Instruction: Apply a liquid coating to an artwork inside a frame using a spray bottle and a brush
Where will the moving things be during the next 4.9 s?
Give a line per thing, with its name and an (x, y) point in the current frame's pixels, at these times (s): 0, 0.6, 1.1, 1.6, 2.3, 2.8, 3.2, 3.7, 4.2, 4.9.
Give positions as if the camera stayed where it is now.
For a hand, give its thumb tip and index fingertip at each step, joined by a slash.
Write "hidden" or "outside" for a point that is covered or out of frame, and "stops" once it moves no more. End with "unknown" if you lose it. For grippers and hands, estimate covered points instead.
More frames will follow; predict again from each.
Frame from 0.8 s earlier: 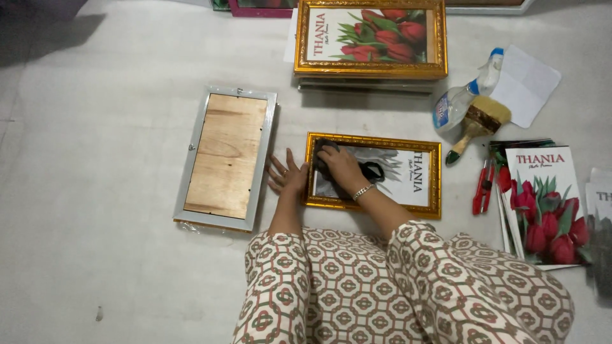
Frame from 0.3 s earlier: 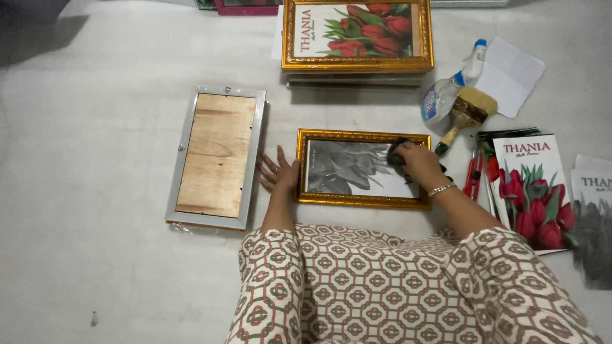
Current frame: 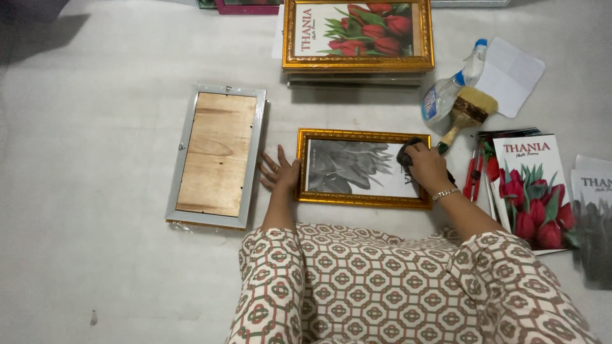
dark wiping cloth: (412, 155) (329, 155) (345, 153) (414, 155) (319, 156) (376, 157) (400, 167) (317, 158) (381, 167) (338, 171)
right hand: (414, 166)/(407, 151) (332, 164)/(318, 151) (354, 168)/(337, 153) (420, 170)/(410, 155) (323, 160)/(308, 152) (385, 167)/(370, 155) (411, 181)/(396, 166) (325, 171)/(310, 159) (392, 179)/(378, 170) (348, 180)/(335, 168)

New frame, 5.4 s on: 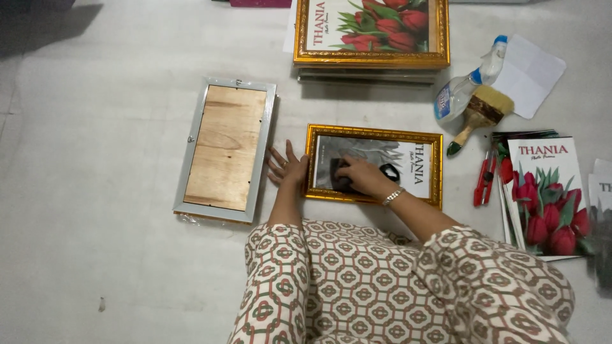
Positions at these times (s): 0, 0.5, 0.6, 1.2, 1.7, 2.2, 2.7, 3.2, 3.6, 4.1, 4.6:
dark wiping cloth: (342, 174) (424, 180) (407, 182) (320, 176) (405, 183) (402, 181) (322, 175) (421, 164) (368, 162) (349, 154) (413, 156)
right hand: (356, 183)/(339, 175) (436, 189)/(420, 180) (418, 191)/(403, 181) (329, 189)/(317, 177) (417, 193)/(402, 185) (413, 191)/(399, 183) (329, 182)/(317, 175) (433, 180)/(418, 166) (377, 174)/(361, 158) (357, 163)/(342, 153) (421, 165)/(410, 151)

